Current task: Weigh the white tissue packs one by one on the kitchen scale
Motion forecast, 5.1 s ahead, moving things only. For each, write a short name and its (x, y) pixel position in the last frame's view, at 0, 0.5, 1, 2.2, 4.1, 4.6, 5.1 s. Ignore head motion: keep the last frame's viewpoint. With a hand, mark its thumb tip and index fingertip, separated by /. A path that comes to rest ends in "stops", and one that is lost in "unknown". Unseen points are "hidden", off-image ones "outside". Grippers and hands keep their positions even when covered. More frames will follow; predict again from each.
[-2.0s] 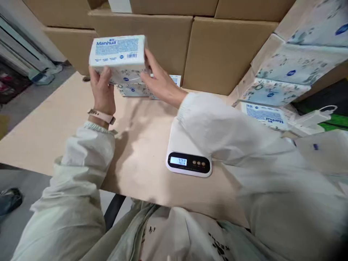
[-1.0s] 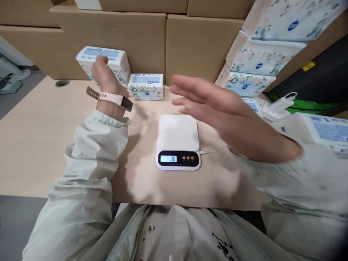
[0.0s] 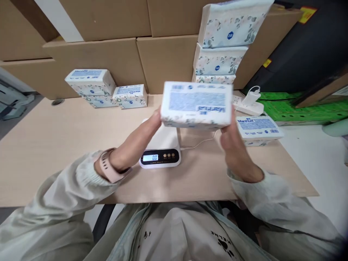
white floral tissue pack: (197, 104) (161, 127) (121, 80) stops
white floral tissue pack: (258, 130) (258, 130) (258, 130) (258, 130) (258, 130) (249, 128) (169, 119)
left hand: (171, 108)/(189, 103) (129, 128)/(144, 121) (115, 126)/(134, 123) (121, 130)/(134, 131) (202, 102)/(204, 109) (269, 125)/(254, 118) (131, 124)/(146, 114)
right hand: (207, 138)/(216, 101) (181, 140)/(181, 118) (199, 137)/(197, 120) (195, 136)/(185, 128) unknown

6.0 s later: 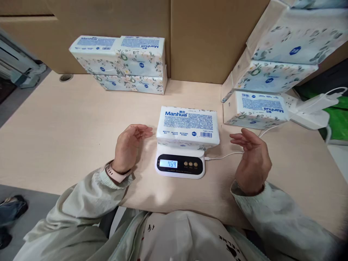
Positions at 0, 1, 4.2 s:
white floral tissue pack: (256, 109) (256, 109) (266, 98)
left hand: (134, 125)/(145, 128) (130, 124)/(140, 125) (256, 74)/(270, 87)
right hand: (255, 144)/(241, 129) (249, 150)/(225, 141) (299, 109)/(289, 91)

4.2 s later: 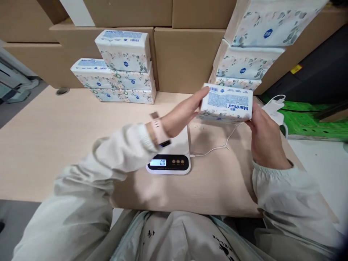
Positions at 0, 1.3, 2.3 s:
white floral tissue pack: (226, 104) (69, 46) (69, 46)
left hand: (211, 87)/(226, 95) (119, 128)/(130, 141) (120, 129)/(128, 141)
right hand: (249, 110)/(243, 98) (225, 134)/(213, 132) (222, 135)/(210, 133)

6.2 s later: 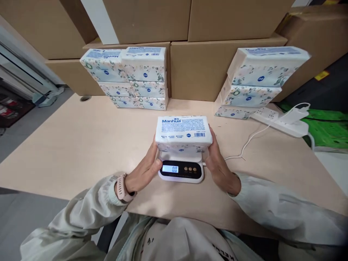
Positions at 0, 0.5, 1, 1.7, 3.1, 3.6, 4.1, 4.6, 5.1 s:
white floral tissue pack: (183, 134) (186, 137) (186, 137) (186, 137) (115, 112) stops
white floral tissue pack: (266, 67) (266, 67) (266, 67) (266, 67) (266, 67) (266, 67) (247, 81) (183, 136) (182, 134)
left hand: (162, 163)/(168, 137) (140, 146)/(145, 129) (139, 144)/(148, 134) (141, 145)/(153, 140) (111, 115)/(89, 109) unknown
right hand: (203, 159)/(211, 126) (233, 155)/(235, 132) (228, 158)/(228, 135) (224, 159)/(220, 138) (137, 128)/(134, 116) (283, 49)/(245, 59) (257, 102)/(260, 73) (196, 158)/(206, 129) (230, 159)/(232, 134)

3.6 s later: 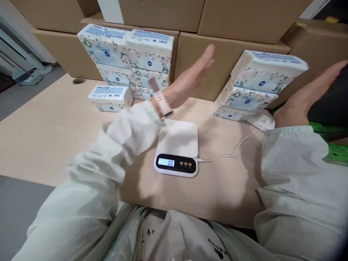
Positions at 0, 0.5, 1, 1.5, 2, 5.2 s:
white floral tissue pack: (268, 71) (251, 81) (182, 130) (148, 100) stops
white floral tissue pack: (249, 98) (249, 98) (249, 98) (249, 98) (249, 98) (254, 93)
right hand: (289, 54)/(251, 60) (259, 102)/(265, 75) (194, 152)/(206, 125) (225, 156)/(229, 133) (222, 157)/(228, 135) (298, 86)/(256, 87)

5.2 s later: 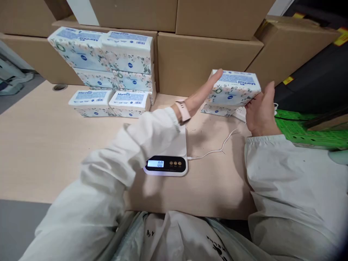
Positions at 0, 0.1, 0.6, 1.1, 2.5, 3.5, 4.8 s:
white floral tissue pack: (234, 88) (228, 84) (169, 129) (170, 129) (170, 129) (134, 96) (126, 87)
white floral tissue pack: (219, 109) (219, 109) (219, 109) (219, 109) (219, 109) (219, 109) (200, 94)
left hand: (217, 66)/(229, 91) (207, 75)/(222, 95) (133, 144)/(149, 129) (116, 132)/(126, 134) (119, 134)/(132, 136) (129, 112)/(116, 90) (184, 75)/(196, 84)
right hand: (270, 80)/(236, 83) (270, 83)/(233, 85) (194, 137)/(185, 123) (239, 148)/(222, 134) (214, 150)/(203, 138) (154, 121)/(157, 90) unknown

